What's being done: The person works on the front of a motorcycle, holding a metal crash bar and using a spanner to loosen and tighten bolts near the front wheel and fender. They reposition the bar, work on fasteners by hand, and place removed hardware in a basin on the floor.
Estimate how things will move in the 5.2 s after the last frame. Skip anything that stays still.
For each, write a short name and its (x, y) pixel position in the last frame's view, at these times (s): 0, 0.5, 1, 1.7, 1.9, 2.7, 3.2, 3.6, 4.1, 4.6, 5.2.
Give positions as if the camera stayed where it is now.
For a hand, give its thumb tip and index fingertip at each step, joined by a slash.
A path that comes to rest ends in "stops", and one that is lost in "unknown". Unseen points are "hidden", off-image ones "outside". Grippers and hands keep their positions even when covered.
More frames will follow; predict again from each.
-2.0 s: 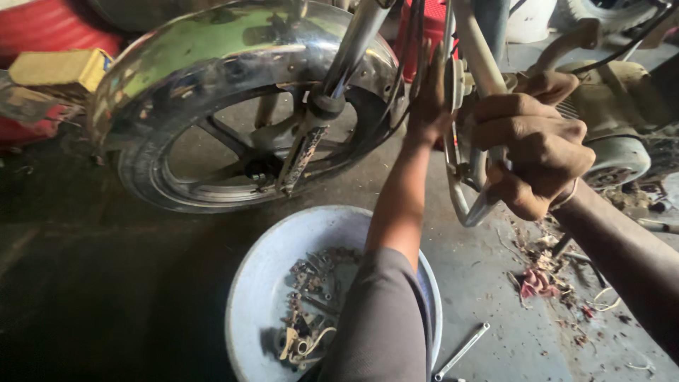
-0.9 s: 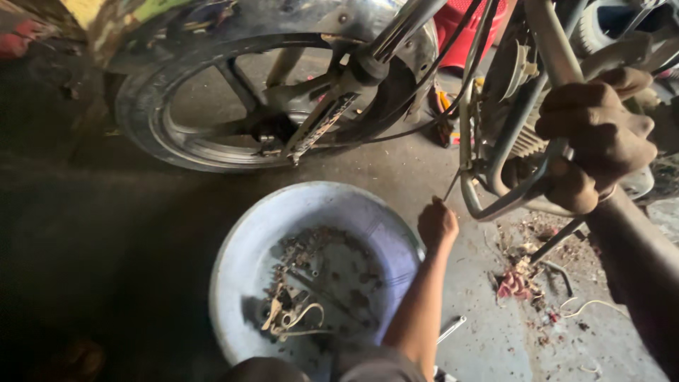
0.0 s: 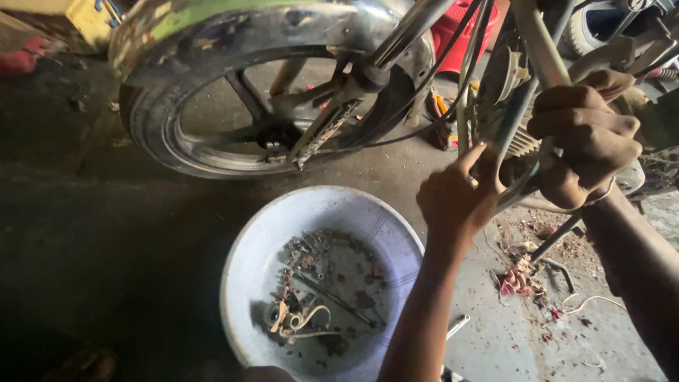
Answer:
silver ring spanner: hidden hidden hidden hidden hidden (470, 136) (459, 152) (452, 162) (450, 207) (459, 177) (444, 143)
left hand: (488, 152)/(480, 152) (473, 71)/(471, 58) (498, 51)/(472, 14) (488, 97)/(474, 64) (484, 94)/(472, 63) (479, 64)/(441, 36) (476, 103)/(473, 77) (445, 155)/(447, 141) (457, 221)/(452, 224) (442, 161)/(448, 158) (434, 101)/(435, 101)
right hand: (546, 140)/(544, 141) (549, 145)/(550, 146) (545, 150)/(549, 151) (545, 148)/(547, 146) (548, 148)/(550, 149) (546, 148)/(550, 145) (553, 147)/(554, 145) (551, 146)/(542, 139) (541, 169)/(542, 163) (527, 175)/(516, 154) (512, 168)/(504, 158)

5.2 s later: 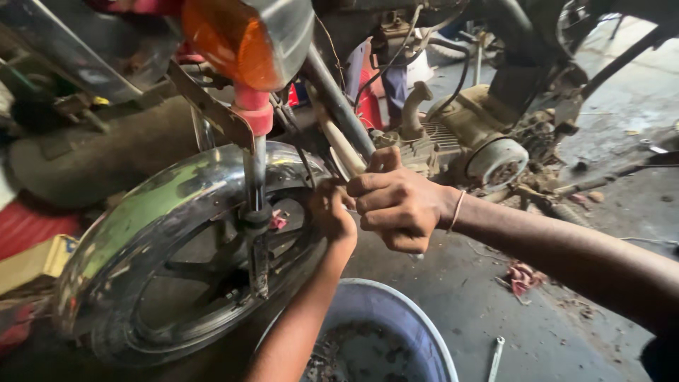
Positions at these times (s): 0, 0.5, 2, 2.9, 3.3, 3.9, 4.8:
silver ring spanner: (366, 208) (357, 192) (401, 262) (370, 252) (395, 250) (363, 180) (402, 241)
left hand: (334, 186)/(339, 182) (379, 191)/(383, 195) (397, 233)/(401, 225) (388, 223)/(390, 223) (398, 226)/(393, 212) (387, 190)/(390, 193) (400, 217)/(401, 222)
right hand: (384, 228)/(375, 224) (391, 234)/(373, 224) (395, 227)/(377, 223) (399, 225)/(390, 216) (400, 226)/(390, 217) (396, 223)/(386, 214) (394, 215)/(391, 211)

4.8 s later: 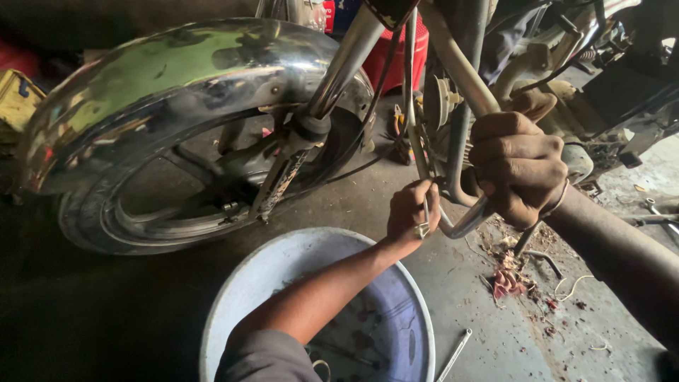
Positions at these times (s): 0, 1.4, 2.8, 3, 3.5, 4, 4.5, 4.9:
silver ring spanner: (425, 213) (374, 137) (408, 191) (400, 165) (402, 179) (380, 191) (392, 247) (402, 248)
left hand: (435, 188)/(431, 194) (409, 161)/(412, 165) (424, 181)/(422, 182) (414, 179)/(413, 182) (429, 187)/(415, 183) (409, 198)/(406, 213) (379, 258)/(377, 270) (393, 242)/(396, 235)
right hand: (488, 182)/(483, 176) (487, 197)/(465, 181) (477, 193)/(460, 178) (475, 189)/(458, 178) (474, 186)/(457, 177) (481, 192)/(469, 180) (472, 182)/(478, 180) (557, 134)/(551, 134)

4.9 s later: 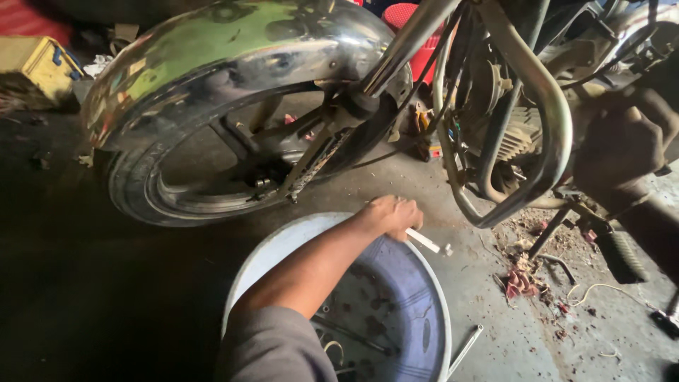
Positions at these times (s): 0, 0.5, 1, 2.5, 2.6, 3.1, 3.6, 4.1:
silver ring spanner: (421, 239) (438, 212) (457, 184) (460, 157) (460, 159) (463, 150) (467, 141) hidden
left hand: (412, 233)/(416, 226) (405, 196)/(409, 189) (436, 166)/(432, 163) (465, 60)/(470, 85) (465, 59)/(476, 81) (475, 45)/(486, 67) (485, 41)/(492, 38) (490, 37)/(491, 39)
right hand: (602, 129)/(593, 130) (529, 178)/(489, 183) (474, 195)/(465, 177) (477, 185)/(474, 172) (475, 186)/(473, 174) (533, 126)/(517, 145) (574, 107)/(528, 110) (569, 105)/(520, 110)

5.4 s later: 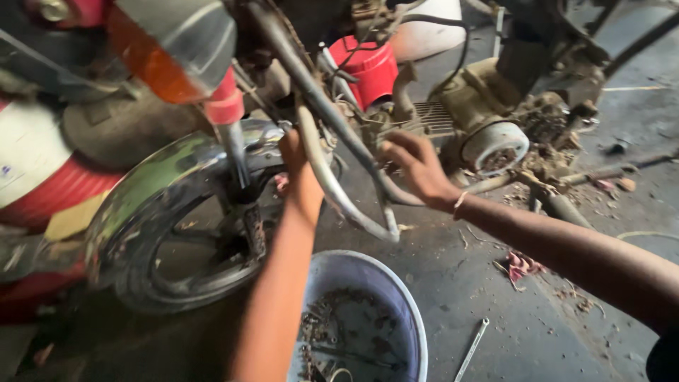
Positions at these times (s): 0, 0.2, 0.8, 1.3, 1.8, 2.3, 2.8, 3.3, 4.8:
silver ring spanner: hidden (287, 133) (314, 199) (271, 129) (295, 163) (320, 197) (322, 198) (324, 200) (341, 203)
left hand: (313, 122)/(314, 122) (313, 123)/(312, 124) (296, 126)/(303, 132) (292, 108)/(299, 125) (293, 99)/(302, 115) (301, 105)/(309, 114) (296, 96)/(300, 116) (296, 113)/(309, 117) (324, 218)/(323, 194)
right hand: (386, 147)/(379, 147) (395, 140)/(389, 140) (346, 149)/(349, 152) (318, 154)/(324, 145) (317, 157)/(333, 145) (318, 153)/(332, 144) (318, 154)/(333, 147) (328, 155)/(329, 148) (360, 211)/(361, 207)

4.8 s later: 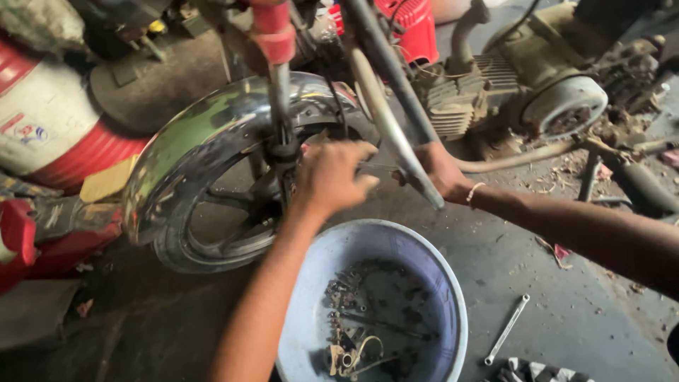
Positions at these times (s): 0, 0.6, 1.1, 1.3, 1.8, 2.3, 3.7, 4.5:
left hand: (366, 182)/(366, 156) (363, 93)/(375, 93) (372, 95)/(384, 93) (380, 110)/(391, 108) (378, 114)/(388, 111) (389, 112)/(398, 107) (382, 122)/(385, 114) (381, 96)/(379, 88)
right hand: (402, 177)/(402, 173) (406, 163)/(397, 153) (409, 169)/(394, 177) (411, 171)/(393, 169) (412, 168)/(396, 162) (413, 170)/(397, 164) (412, 173)/(398, 175) (412, 169)/(396, 176)

